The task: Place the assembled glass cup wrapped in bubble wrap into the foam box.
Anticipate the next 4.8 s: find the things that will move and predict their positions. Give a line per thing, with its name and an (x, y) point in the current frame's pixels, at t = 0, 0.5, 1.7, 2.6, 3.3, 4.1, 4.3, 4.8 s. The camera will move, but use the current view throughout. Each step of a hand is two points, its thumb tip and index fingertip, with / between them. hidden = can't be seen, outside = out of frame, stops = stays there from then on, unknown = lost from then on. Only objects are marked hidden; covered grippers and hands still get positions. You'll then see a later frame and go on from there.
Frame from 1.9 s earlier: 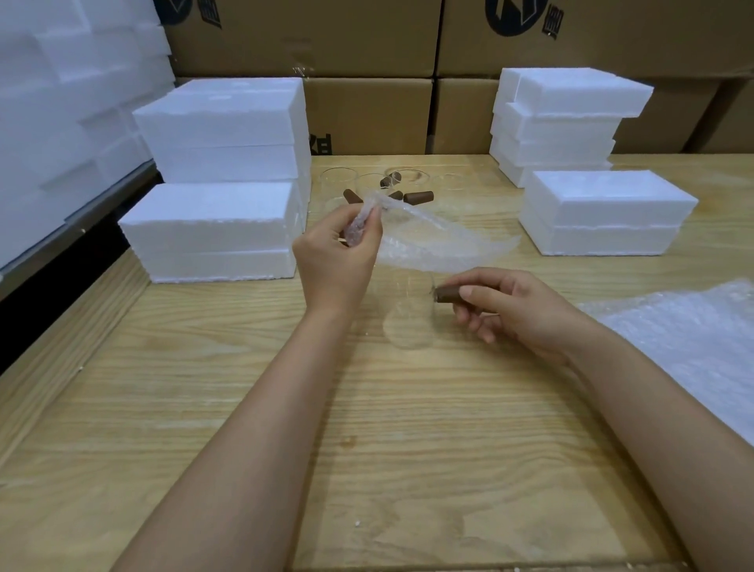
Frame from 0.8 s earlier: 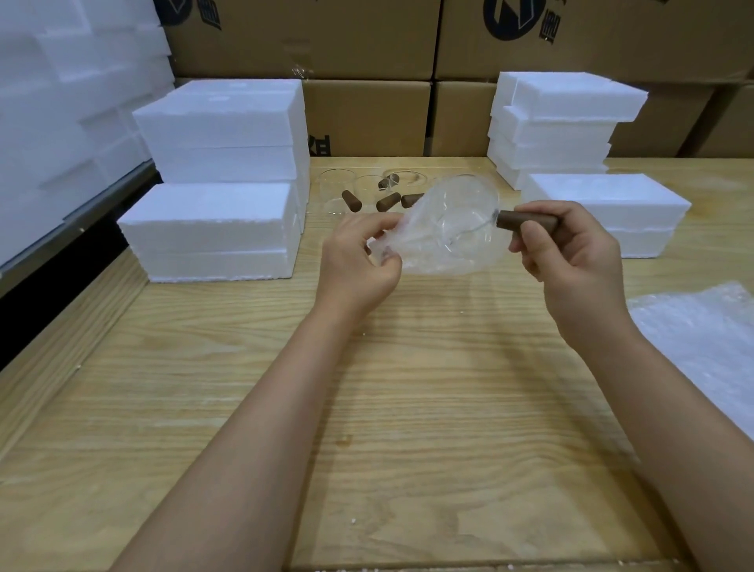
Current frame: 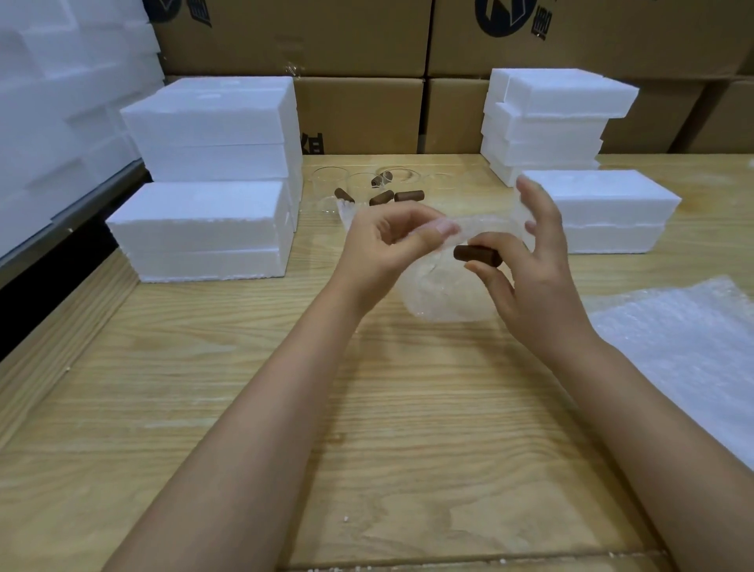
glass cup with wooden handle: (434, 262) (450, 244) (407, 241) (442, 267) (440, 283) (422, 275) (422, 275) (424, 270)
clear bubble wrap bag: (454, 269) (459, 261) (423, 229) (485, 231) (469, 248) (428, 261) (428, 273) (425, 266)
left hand: (447, 224)/(456, 223) (383, 222)/(367, 199) (424, 234)/(414, 221) (448, 240)/(438, 236) (421, 259)/(434, 248) (410, 259)/(419, 239) (403, 257)/(415, 247) (433, 255)/(436, 238)
right hand: (473, 258)/(475, 246) (499, 232)/(484, 225) (500, 225)/(463, 230) (487, 241)/(494, 239) (473, 221)/(466, 251) (431, 229)/(412, 208) (440, 212)/(419, 252) (427, 254)/(414, 230)

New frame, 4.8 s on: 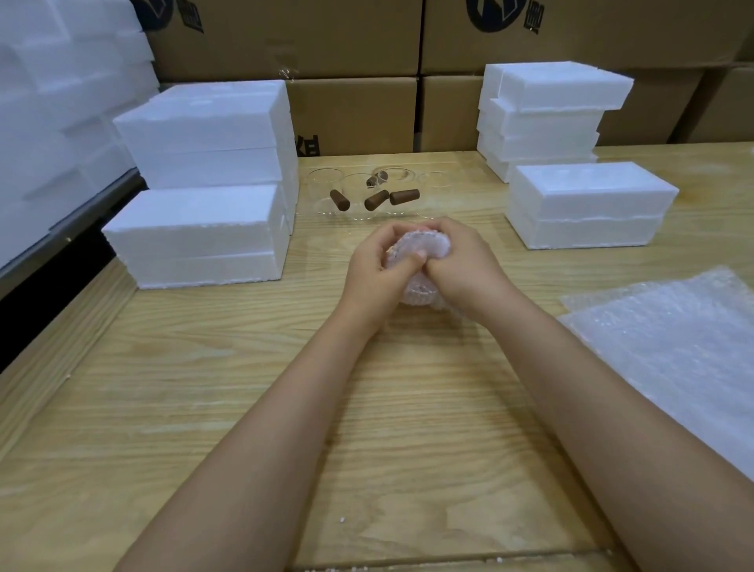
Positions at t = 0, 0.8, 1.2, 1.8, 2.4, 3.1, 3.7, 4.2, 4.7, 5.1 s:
glass cup with wooden handle: (417, 269) (407, 255) (428, 254) (364, 230) (356, 246) stops
clear bubble wrap bag: (417, 265) (407, 250) (427, 252) (369, 229) (358, 244) stops
white foam box base: (593, 190) (593, 190) (593, 190) (593, 190) (593, 190) (593, 190) (515, 212) (499, 195) (425, 312) (438, 352)
white foam box lid: (588, 229) (588, 229) (588, 229) (588, 229) (588, 229) (588, 229) (516, 254) (492, 258) stops
left hand: (426, 254)/(428, 237) (386, 256)/(409, 220) (436, 271)/(433, 217) (388, 248)/(347, 212) (390, 238)/(337, 181) (527, 217)/(500, 197) (447, 229)/(446, 217) (400, 199)/(413, 248) (342, 282)/(310, 310) (344, 331)/(287, 326)
right hand: (421, 253)/(407, 229) (399, 262)/(404, 266) (433, 239)/(438, 242) (433, 231)/(419, 219) (493, 203)/(494, 191) (695, 173)/(686, 209) (609, 175)/(590, 209) (587, 202)/(583, 225) (504, 269)/(530, 302) (499, 294)/(547, 324)

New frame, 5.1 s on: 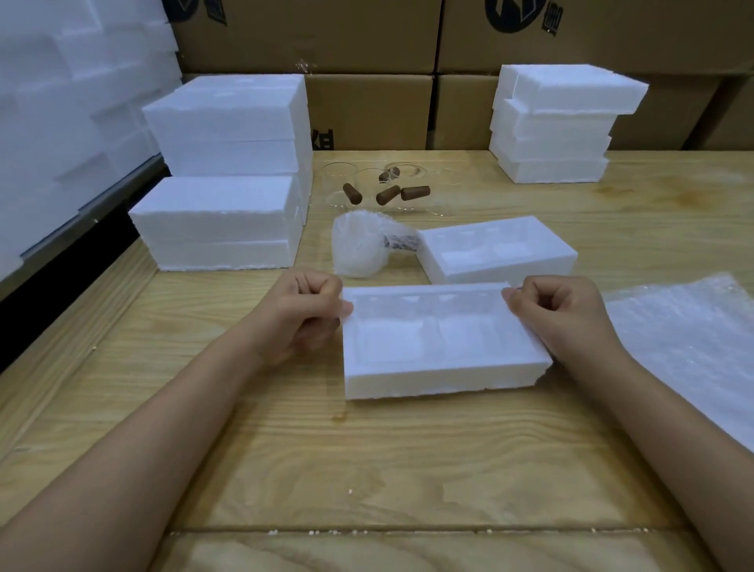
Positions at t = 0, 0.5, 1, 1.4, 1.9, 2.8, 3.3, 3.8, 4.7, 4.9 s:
glass cup with wooden handle: (365, 244) (365, 244) (364, 239) (388, 209) (405, 212) (410, 240) (407, 279) (401, 302) stops
clear bubble wrap bag: (368, 243) (368, 243) (366, 237) (390, 208) (408, 211) (412, 240) (412, 278) (405, 300) stops
white foam box base: (442, 340) (430, 328) stops
left hand: (354, 316)/(301, 309) (344, 253)/(327, 225) (366, 269)/(348, 220) (385, 247)/(360, 186) (413, 255)/(378, 184) (386, 231)/(388, 251) (372, 317)/(382, 268) (364, 336)/(376, 295) (394, 320)/(384, 296) (389, 216)/(369, 227)
right hand: (503, 290)/(547, 318) (454, 230)/(464, 233) (412, 238)/(404, 239) (428, 225)/(432, 207) (442, 228)/(449, 210) (446, 228)/(476, 241) (455, 283)/(474, 270) (439, 315)/(459, 288) (461, 223)/(462, 224) (456, 255)/(465, 255)

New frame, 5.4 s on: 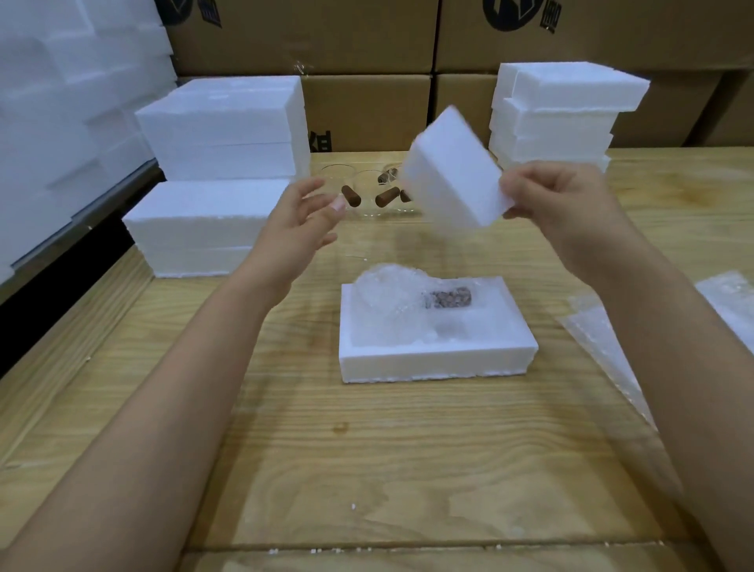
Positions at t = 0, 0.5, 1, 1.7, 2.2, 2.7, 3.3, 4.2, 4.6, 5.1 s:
white foam box base: (435, 333) (435, 333) (435, 333) (435, 333) (435, 333) (435, 333) (438, 360) (411, 286) (356, 238) (202, 196)
white foam box lid: (454, 171) (413, 185) (437, 286) (436, 277) (438, 284) (439, 294) (443, 291) (414, 236) (363, 172) (196, 142)
left hand: (339, 201)/(329, 182) (334, 186)/(323, 162) (371, 291)/(355, 261) (370, 258)/(363, 251) (365, 249)/(357, 266) (368, 261)/(361, 257) (374, 375)/(364, 265) (347, 272)/(342, 221) (276, 230)/(258, 142) (138, 194)/(116, 122)
right hand: (499, 180)/(491, 191) (521, 160)/(489, 161) (511, 271)/(487, 250) (498, 248)/(487, 243) (495, 242)/(497, 260) (493, 252)/(493, 239) (504, 380)/(508, 277) (472, 285)/(479, 215) (429, 244)/(447, 148) (259, 203)/(266, 120)

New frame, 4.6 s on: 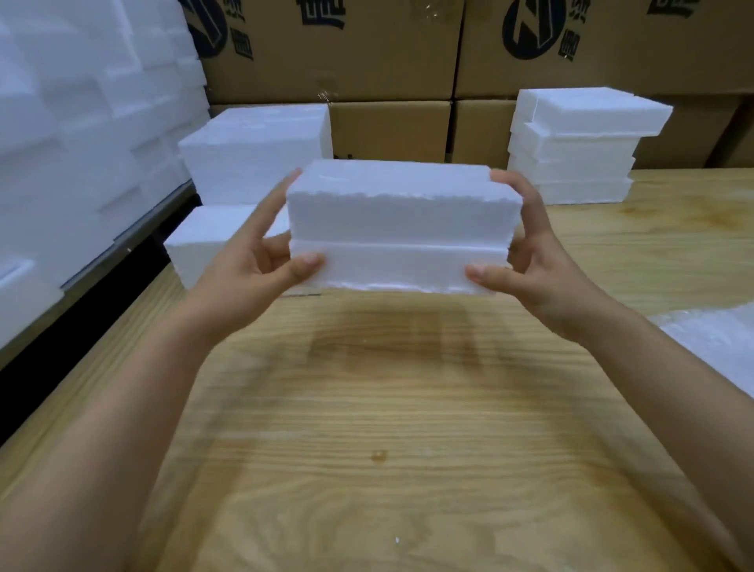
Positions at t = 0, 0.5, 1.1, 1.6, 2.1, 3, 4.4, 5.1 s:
white foam box base: (398, 267) (242, 223) (240, 217) stops
white foam box lid: (403, 202) (238, 171) (235, 166) stops
glass cup with wooden handle: (467, 214) (467, 214) (467, 214) (467, 214) (467, 214) (467, 253) (447, 265) (443, 277)
left hand: (317, 257)/(302, 173) (181, 219)/(164, 153) (182, 201)/(110, 140) (404, 260)/(410, 260) (397, 265)/(403, 264) (458, 282)/(426, 235) (461, 305)/(436, 252) (435, 302)/(438, 249)
right hand: (469, 272)/(485, 179) (295, 228)/(304, 150) (298, 219)/(360, 136) (507, 254)/(506, 251) (458, 227)/(518, 201) (462, 275)/(469, 242) (494, 246)/(487, 256) (437, 235)/(474, 256)

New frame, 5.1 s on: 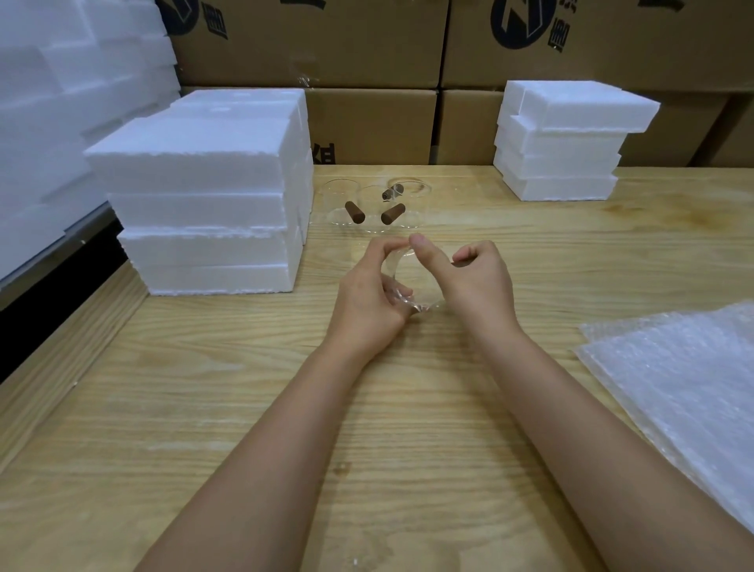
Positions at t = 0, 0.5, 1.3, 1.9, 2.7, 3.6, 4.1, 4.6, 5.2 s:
glass cup with wooden handle: (418, 277) (410, 269) (414, 281) (410, 275) (410, 262) (416, 267) (425, 279) (419, 269) (412, 264)
left hand: (411, 302)/(414, 247) (417, 297)/(403, 246) (428, 308)/(415, 249) (419, 313)/(405, 257) (426, 304)/(405, 246) (439, 301)/(412, 230) (449, 311)/(428, 240) (430, 304)/(419, 237) (428, 297)/(410, 237)
right hand: (412, 233)/(451, 256) (391, 301)/(426, 262) (411, 235)/(448, 271) (400, 304)/(432, 272) (447, 265)/(447, 249) (447, 226)/(442, 257) (406, 240)/(430, 265) (398, 300)/(397, 235) (400, 294)/(409, 241)

